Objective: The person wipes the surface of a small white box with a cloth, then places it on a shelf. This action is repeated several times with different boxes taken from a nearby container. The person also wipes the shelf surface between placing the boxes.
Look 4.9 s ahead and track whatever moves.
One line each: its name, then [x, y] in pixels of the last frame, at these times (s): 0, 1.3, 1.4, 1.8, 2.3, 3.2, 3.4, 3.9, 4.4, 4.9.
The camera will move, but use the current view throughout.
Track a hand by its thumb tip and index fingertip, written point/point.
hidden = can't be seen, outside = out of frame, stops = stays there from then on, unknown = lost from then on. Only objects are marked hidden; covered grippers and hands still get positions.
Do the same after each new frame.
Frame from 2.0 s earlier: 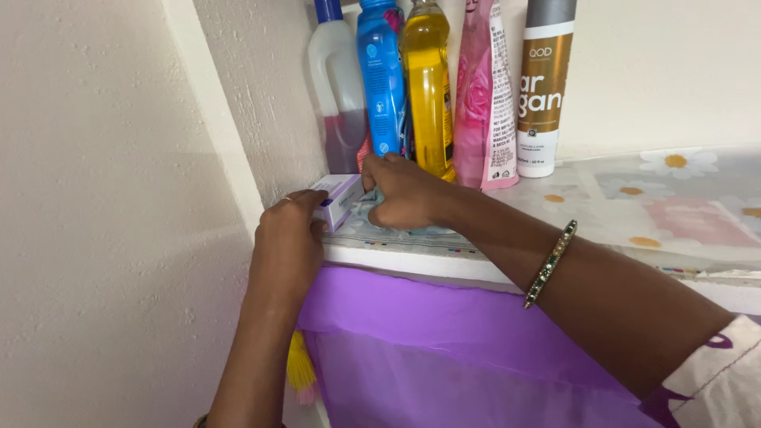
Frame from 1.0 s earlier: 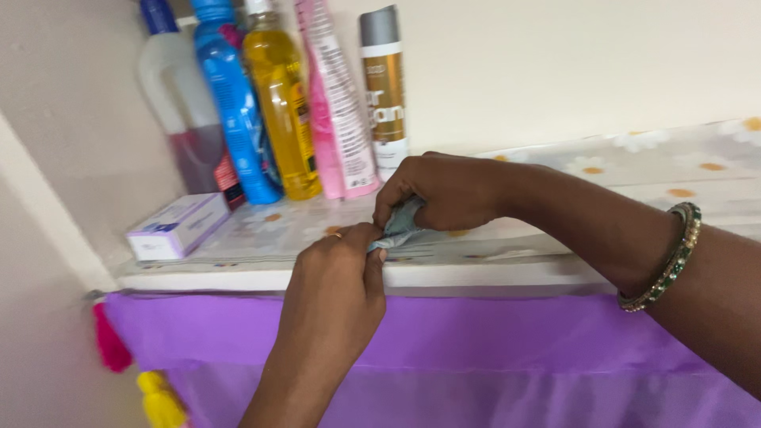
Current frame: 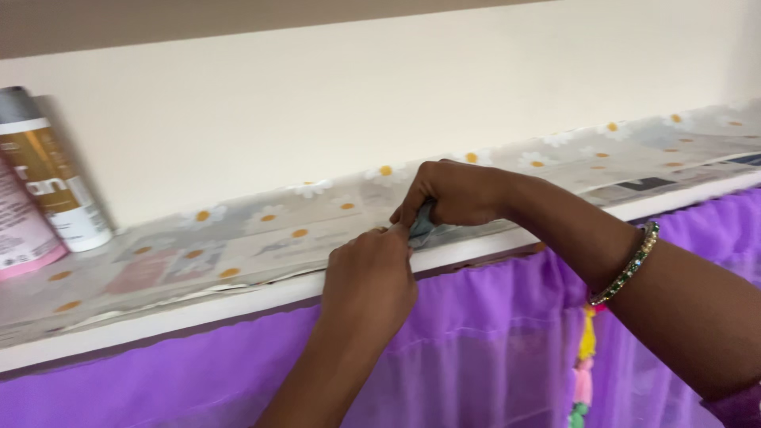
grey-blue cloth: [421, 224] [759, 272] [748, 302] outside outside outside outside hidden hidden hidden
left hand: [403, 256]/[400, 250] [719, 279]/[697, 221] [717, 303]/[690, 261] [720, 422]/[717, 403] outside outside outside unknown
right hand: [444, 217]/[401, 230] outside/[728, 251] outside/[718, 273] outside/[739, 411] outside outside outside unknown

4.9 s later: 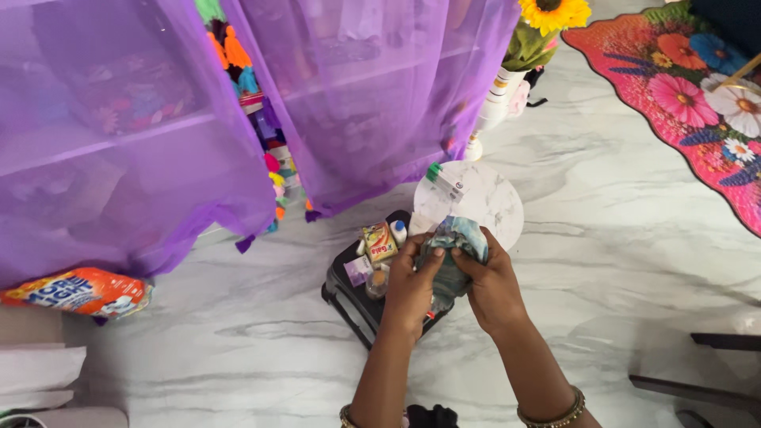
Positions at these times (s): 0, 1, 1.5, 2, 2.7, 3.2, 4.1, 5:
grey-blue cloth: [453, 253] [502, 226] [479, 242] [470, 248] [488, 242] [527, 220] [521, 124] [144, 280]
white and lilac Softsens soap box: [441, 238] [441, 238] [448, 228] [454, 233] [473, 226] [499, 199] [457, 136] [183, 304]
left hand: [442, 249]/[441, 238] [483, 222]/[482, 218] [458, 234]/[445, 228] [447, 236]/[434, 223] [459, 230]/[451, 216] [492, 198]/[478, 189] [454, 149]/[415, 136] [217, 319]/[130, 274]
right hand: [453, 250]/[453, 227] [512, 195]/[507, 207] [480, 230]/[489, 231] [455, 256]/[473, 233] [476, 244]/[484, 228] [516, 223]/[512, 199] [519, 106]/[510, 62] [147, 349]/[66, 300]

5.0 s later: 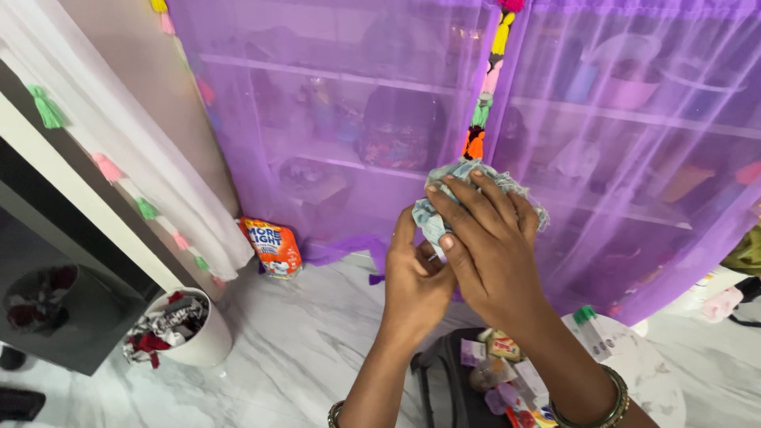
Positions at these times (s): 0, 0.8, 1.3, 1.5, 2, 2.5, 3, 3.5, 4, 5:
grey-blue cloth: [470, 200] [323, 190] [309, 168] [324, 139] [367, 99] [322, 89] [315, 62] [311, 41] [337, 58] [388, 55]
white and lilac Softsens soap box: [446, 234] [318, 210] [295, 193] [300, 173] [347, 148] [334, 118] [326, 112] [305, 82] [318, 80] [373, 42]
left hand: [464, 250]/[444, 201] [327, 232]/[295, 188] [278, 213]/[272, 180] [288, 191]/[274, 160] [339, 134]/[326, 121] [336, 129]/[334, 109] [332, 109]/[329, 97] [307, 81]/[307, 70] [303, 72]/[316, 74] [351, 34]/[369, 39]
right hand: [447, 233]/[433, 191] [318, 229]/[301, 203] [313, 201]/[303, 179] [333, 166]/[325, 144] [371, 120]/[362, 95] [330, 120]/[315, 95] [317, 98]/[304, 67] [314, 49]/[321, 31] [337, 63]/[340, 52] [376, 57]/[383, 50]

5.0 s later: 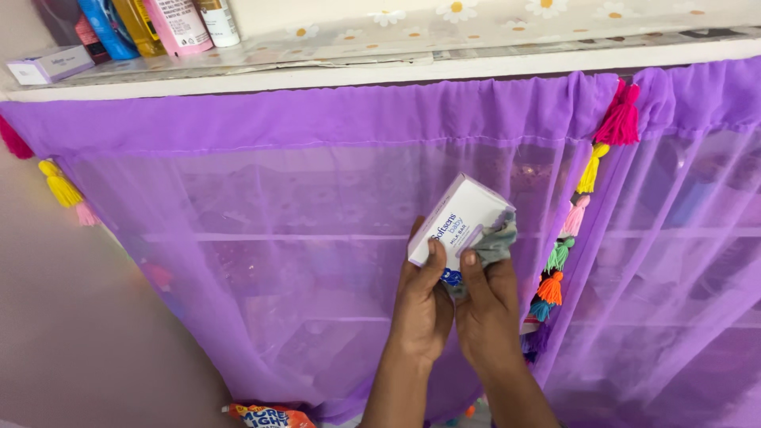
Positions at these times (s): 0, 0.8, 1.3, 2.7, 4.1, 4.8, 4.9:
grey-blue cloth: [490, 244] [471, 260] [488, 245] [483, 177] [469, 236] [422, 237] [402, 221]
white and lilac Softsens soap box: [460, 228] [433, 265] [448, 284] [441, 218] [440, 208] [387, 207] [364, 191]
left hand: [433, 238]/[448, 219] [404, 256]/[431, 222] [416, 272]/[450, 229] [442, 222]/[439, 205] [454, 227]/[431, 190] [409, 254]/[373, 186] [385, 236]/[330, 172]
right hand: [472, 254]/[470, 228] [471, 300]/[482, 240] [491, 276]/[499, 222] [499, 206]/[489, 155] [473, 228]/[467, 200] [396, 193]/[396, 171] [382, 177]/[380, 155]

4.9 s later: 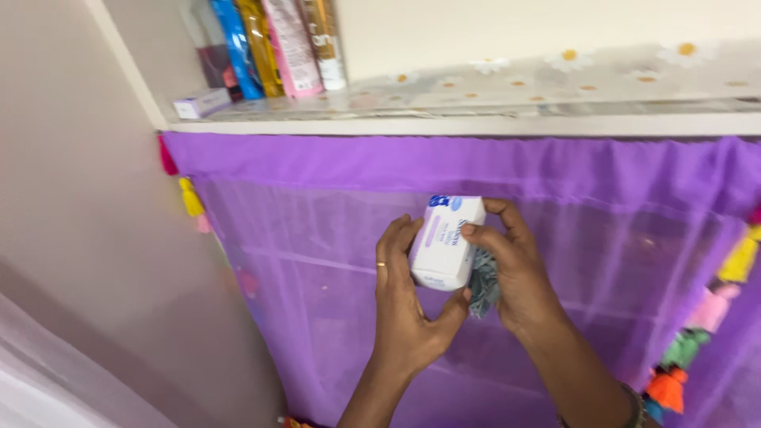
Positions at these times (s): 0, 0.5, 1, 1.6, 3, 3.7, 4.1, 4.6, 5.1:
grey-blue cloth: [483, 279] [361, 203] [295, 124] [263, 99] [245, 105] stops
white and lilac Softsens soap box: [446, 241] [313, 160] [237, 93] [211, 73] [209, 84] stops
left hand: [462, 292]/[416, 219] [335, 199]/[292, 159] [256, 122]/[214, 91] [216, 88]/[189, 71] [211, 99]/[180, 84] [206, 107]/[184, 94] [207, 107]/[188, 92] [208, 107]/[192, 89] [212, 110]/[198, 93]
right hand: [467, 229]/[469, 206] [337, 149]/[349, 137] [253, 82]/[274, 74] [227, 69]/[246, 68] [223, 80]/[235, 80] [220, 89]/[238, 87] [220, 88]/[234, 88] [219, 90]/[234, 83] [221, 88]/[236, 79]

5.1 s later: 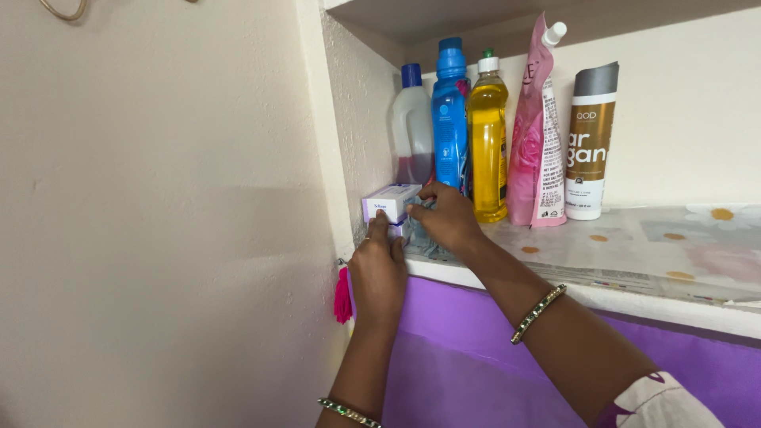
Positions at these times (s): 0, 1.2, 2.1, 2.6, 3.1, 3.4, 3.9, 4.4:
grey-blue cloth: [426, 235] [477, 221] outside outside hidden hidden hidden hidden
left hand: [398, 244]/[381, 217] [471, 239]/[448, 196] outside outside unknown
right hand: [407, 209]/[421, 197] [476, 223]/[468, 190] outside outside unknown

